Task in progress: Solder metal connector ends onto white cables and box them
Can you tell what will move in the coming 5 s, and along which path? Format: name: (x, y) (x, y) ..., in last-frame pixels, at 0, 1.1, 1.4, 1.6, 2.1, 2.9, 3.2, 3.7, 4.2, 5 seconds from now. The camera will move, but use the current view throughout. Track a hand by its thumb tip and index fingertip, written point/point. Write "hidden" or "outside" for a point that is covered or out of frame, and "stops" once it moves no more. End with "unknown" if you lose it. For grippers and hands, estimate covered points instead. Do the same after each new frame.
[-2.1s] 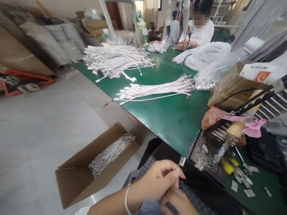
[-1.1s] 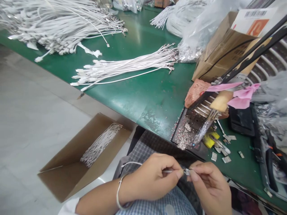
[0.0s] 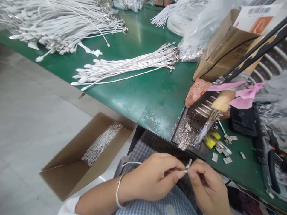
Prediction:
white cable with metal USB connector: (170, 171) (151, 172) (151, 172) (151, 171) (169, 177) (170, 179) (172, 181) (168, 176) (170, 177) (165, 176)
left hand: (184, 174)/(186, 179) (191, 191)/(187, 189) (189, 189)/(187, 188) (190, 191)/(189, 192) (186, 184)/(183, 184) (185, 185)/(184, 186) (185, 189)/(186, 190) (183, 185)/(180, 188) (181, 182)/(181, 185) (183, 185)/(178, 188)
right hand: (190, 170)/(189, 180) (195, 183)/(195, 195) unknown

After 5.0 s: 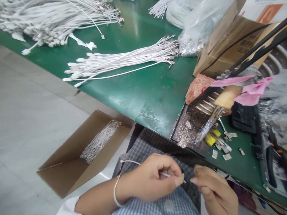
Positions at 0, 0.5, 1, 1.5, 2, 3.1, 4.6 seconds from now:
white cable with metal USB connector: (165, 174) (165, 167) (167, 160) (171, 153) (173, 150) (172, 151) (171, 156)
thin solder wire: hidden (192, 175) (191, 165) (195, 155) (195, 151) (193, 152) (193, 157)
left hand: (183, 184)/(178, 186) (182, 172)/(178, 175) (182, 161)/(180, 165) (188, 152)/(182, 157) (189, 149)/(183, 154) (187, 150)/(183, 154) (185, 156)/(183, 160)
right hand: (204, 187)/(193, 185) (197, 176)/(197, 182) (194, 167)/(195, 173) (195, 161)/(195, 162) (196, 157)/(196, 159) (195, 157)/(195, 159) (194, 160)/(196, 164)

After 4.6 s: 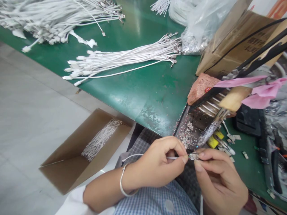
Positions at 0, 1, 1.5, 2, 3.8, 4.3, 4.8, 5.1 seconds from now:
white cable with metal USB connector: (172, 158) (165, 161) (139, 158) (137, 164) (138, 172) (136, 171) (133, 170) (133, 168)
red-handled scissors: hidden outside (258, 183) (202, 191) (186, 186) hidden hidden hidden
thin solder wire: (195, 159) (205, 166) hidden hidden hidden hidden hidden (195, 169)
left hand: (186, 159)/(184, 163) (182, 160)/(173, 167) (184, 163)/(175, 168) (189, 168)/(178, 171) (179, 162)/(181, 169) (184, 164)/(179, 167) (190, 165)/(180, 167) (193, 165)/(182, 166)
right hand: (196, 163)/(197, 168) (211, 171)/(211, 176) unknown

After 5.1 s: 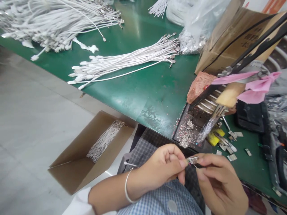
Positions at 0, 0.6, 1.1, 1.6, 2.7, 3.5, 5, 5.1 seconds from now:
white cable with metal USB connector: (135, 166) (170, 157) (172, 153) (172, 153) (170, 154) (141, 155) (141, 165) (141, 164)
thin solder wire: (196, 167) (196, 158) (200, 152) (198, 152) (198, 157) hidden hidden hidden
left hand: (192, 161)/(183, 163) (195, 154)/(182, 156) (196, 151)/(185, 150) (196, 151)/(185, 150) (189, 156)/(186, 159) (184, 167)/(187, 177) (188, 165)/(181, 170) (189, 167)/(181, 171)
right hand: (200, 169)/(201, 175) (197, 162)/(200, 167) (199, 158)/(200, 161) (198, 157)/(198, 160) (198, 161)/(200, 166) (190, 175)/(187, 176) (192, 201)/(201, 184) (186, 198)/(195, 179)

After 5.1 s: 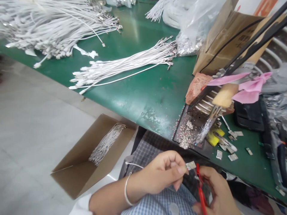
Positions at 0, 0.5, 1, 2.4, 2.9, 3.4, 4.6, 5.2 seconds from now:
white cable with metal USB connector: (142, 167) (142, 168) (143, 165) (143, 168) (144, 166) (169, 165) (172, 150) (172, 149)
red-handled scissors: (200, 186) (192, 184) (193, 186) hidden hidden hidden hidden hidden
left hand: (188, 168)/(182, 173) (187, 170)/(180, 173) (186, 173)/(178, 176) (179, 171)/(177, 174) (182, 168)/(179, 173) (187, 163)/(182, 170) (193, 147)/(185, 153) (193, 147)/(186, 152)
right hand: (188, 200)/(197, 180) (186, 178)/(190, 175) (183, 189)/(187, 186) unknown

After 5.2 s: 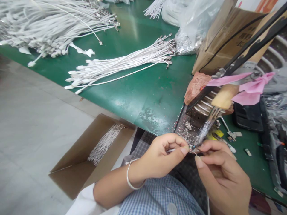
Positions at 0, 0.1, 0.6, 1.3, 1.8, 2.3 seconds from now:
thin solder wire: (196, 154) (195, 154) (196, 154) (195, 155) (196, 155) (193, 161)
left hand: (192, 149)/(185, 153) (191, 149)/(185, 153) (191, 149)/(185, 154) (190, 150)/(186, 154) (192, 151)/(186, 154) (187, 156)/(184, 162)
right hand: (196, 158)/(198, 165) (197, 159)/(199, 166) (197, 158)/(200, 167) (197, 159)/(200, 168) (196, 161)/(200, 167) (196, 165)/(198, 172)

